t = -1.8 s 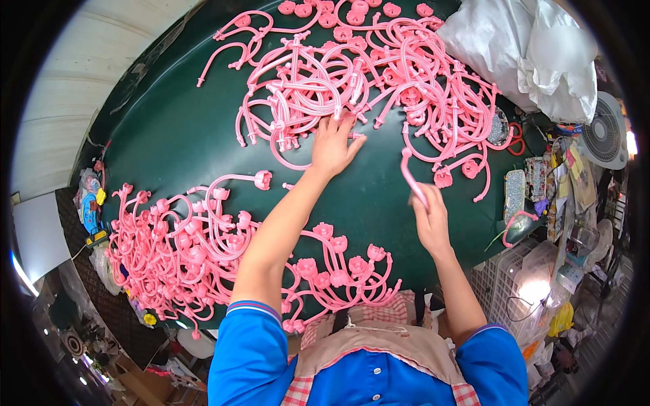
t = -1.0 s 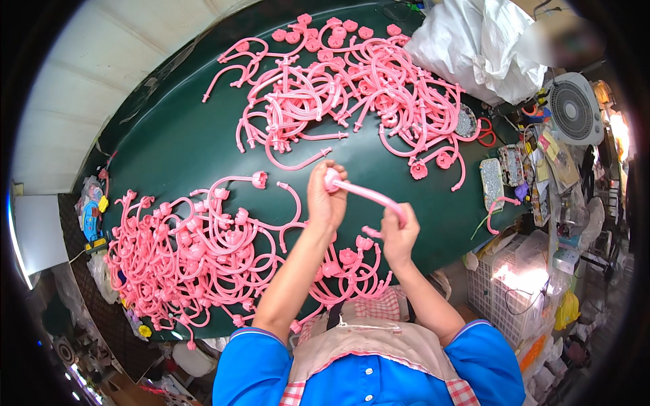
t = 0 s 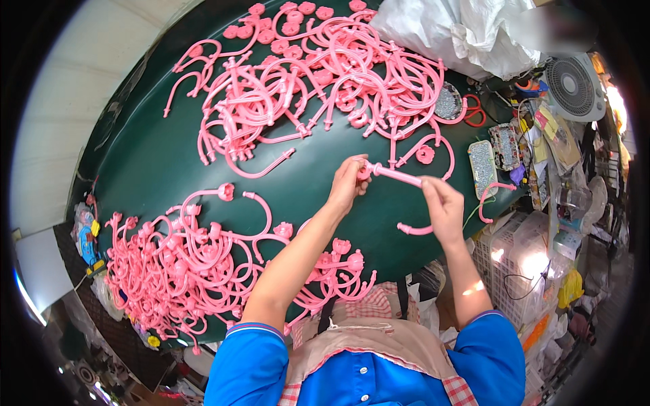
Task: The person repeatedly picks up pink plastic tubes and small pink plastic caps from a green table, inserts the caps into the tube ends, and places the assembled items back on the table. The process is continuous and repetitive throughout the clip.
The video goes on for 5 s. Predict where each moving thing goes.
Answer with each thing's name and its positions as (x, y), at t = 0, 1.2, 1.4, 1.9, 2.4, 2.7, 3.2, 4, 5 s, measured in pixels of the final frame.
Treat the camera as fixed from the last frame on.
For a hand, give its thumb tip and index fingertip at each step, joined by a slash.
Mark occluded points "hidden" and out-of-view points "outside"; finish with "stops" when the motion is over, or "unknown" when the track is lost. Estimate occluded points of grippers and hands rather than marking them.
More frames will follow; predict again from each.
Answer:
curved pink tube: hidden (412, 184) (403, 214) (365, 245) hidden hidden hidden hidden hidden
pink flower-shaped cap: (426, 154) (363, 199) (338, 190) (333, 205) hidden hidden hidden hidden hidden
curved pink tube: (448, 147) (429, 160) (391, 207) (391, 207) (380, 210) (409, 221) (364, 244) hidden hidden
pink flower-shaped cap: hidden hidden hidden hidden hidden (341, 165) (331, 196) hidden hidden
curved pink tube: hidden hidden hidden hidden hidden (369, 145) (354, 163) (359, 168) (346, 243)
pink flower-shaped cap: hidden hidden hidden hidden hidden (345, 145) (345, 145) (349, 170) (333, 178)
left hand: (364, 162)/(367, 162) (376, 195)/(375, 191) (325, 175)/(337, 172) (323, 191)/(330, 189) (369, 131)/(355, 114) (347, 176)/(343, 163) (322, 178)/(328, 179) (342, 178)/(334, 169) (303, 173)/(327, 182)
right hand: (425, 180)/(420, 179) (418, 184)/(414, 185) (403, 218)/(400, 208) (368, 253)/(364, 239) (380, 192)/(392, 188) (404, 190)/(401, 188) (362, 240)/(361, 227) (351, 145)/(357, 137) (336, 253)/(336, 247)

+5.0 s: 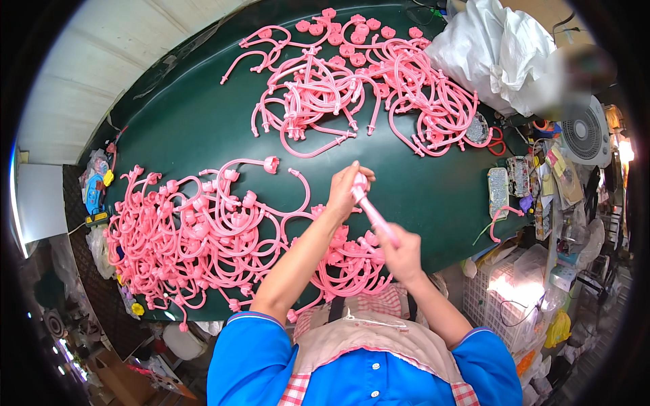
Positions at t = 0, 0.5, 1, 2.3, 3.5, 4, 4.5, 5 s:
curved pink tube: hidden (363, 279) (421, 180) hidden hidden hidden hidden hidden
tangled bunch of pink tubes: (308, 95) (308, 95) (308, 95) (409, 0) (433, 72) hidden hidden hidden
curved pink tube: hidden hidden hidden hidden (433, 154) (450, 158) (363, 225) hidden
pink flower-shaped cap: hidden hidden hidden hidden (346, 126) (344, 171) (332, 187) hidden
pink flower-shaped cap: hidden hidden hidden hidden (353, 98) (353, 137) (353, 137) (355, 145)
curved pink tube: hidden hidden hidden hidden (388, 115) (388, 115) (388, 115) (401, 110)
left hand: (352, 161)/(370, 174) (381, 98)/(380, 87) (384, 140)/(382, 126) (357, 29)/(356, 21) (356, 136)/(356, 124) (346, 150)/(349, 155) (353, 172)/(360, 186) (361, 145)/(361, 146)
right hand: (374, 235)/(372, 231) (368, 293)/(361, 277) (419, 182)/(416, 173) (447, 6)/(438, 5) (421, 165)/(437, 148) (447, 165)/(445, 156) (373, 243)/(367, 234) (396, 131)/(399, 130)

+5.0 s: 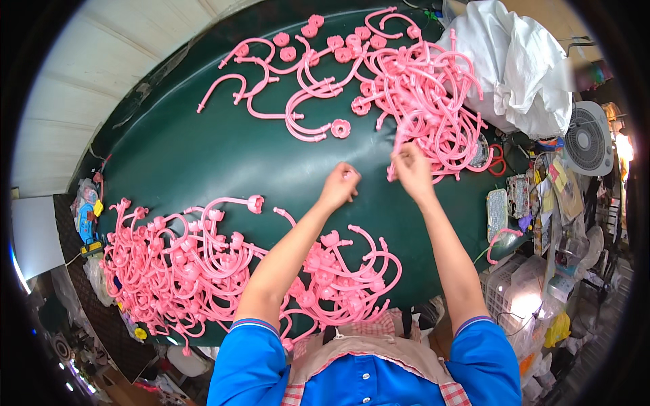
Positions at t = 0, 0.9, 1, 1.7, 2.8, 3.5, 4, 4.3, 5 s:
pink flower-shaped cap: (340, 128) (351, 119) (341, 124) (361, 196) hidden hidden hidden hidden hidden
curved pink tube: hidden (448, 161) (445, 152) (399, 231) hidden hidden hidden hidden hidden
pink flower-shaped cap: (361, 105) (361, 105) (361, 105) (361, 105) (354, 164) (349, 240) hidden hidden hidden
curved pink tube: hidden hidden hidden hidden (473, 148) (397, 216) (399, 208) (399, 208) hidden
pink flower-shaped cap: hidden hidden hidden (457, 175) (457, 175) (445, 200) (437, 213) (433, 221) hidden
curved pink tube: hidden hidden hidden hidden hidden (451, 165) (502, 168) (492, 192) (404, 208)
left hand: (356, 172)/(355, 171) (356, 146)/(354, 122) (357, 143)/(355, 125) (350, 171)/(364, 178) (352, 153)/(350, 151) (365, 223)/(363, 221) (450, 200)/(450, 194) (424, 197)/(432, 207) (343, 189)/(345, 175)
right hand: (394, 159)/(398, 156) (447, 159)/(450, 159) (455, 153)/(453, 151) (397, 236)/(394, 222) (475, 160)/(474, 146) (437, 172)/(450, 172) (503, 166)/(494, 168) (485, 192)/(471, 213) (410, 161)/(420, 156)

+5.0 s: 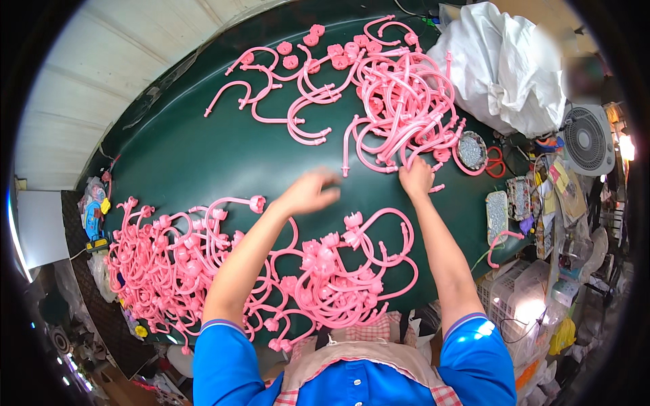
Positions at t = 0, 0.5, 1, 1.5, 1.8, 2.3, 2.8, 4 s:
small bunch of pink tubes: (411, 150) (504, 183) (404, 173) (399, 188) (407, 183) (370, 227) (396, 237) hidden
pink flower-shaped cap: hidden hidden (329, 101) (347, 122) (346, 129) (348, 181) hidden hidden
pink flower-shaped cap: hidden hidden (310, 88) (334, 104) (350, 115) (347, 116) (346, 113) hidden
pair of curved pink tubes: (292, 115) (292, 115) (292, 115) (292, 115) (292, 115) (292, 115) (292, 115) (305, 140)
left hand: (333, 195)/(335, 182) (311, 78)/(308, 65) (317, 97)/(311, 84) (344, 106)/(343, 85) (343, 114)/(352, 117) (339, 154)/(367, 167) (346, 121)/(344, 107) (303, 163)/(297, 157)
right hand: (400, 166)/(410, 160) (492, 199)/(487, 188) (406, 177)/(401, 170) (399, 196)/(396, 194) (409, 192)/(405, 187) (367, 239)/(374, 238) (397, 250)/(396, 235) (315, 121)/(316, 134)

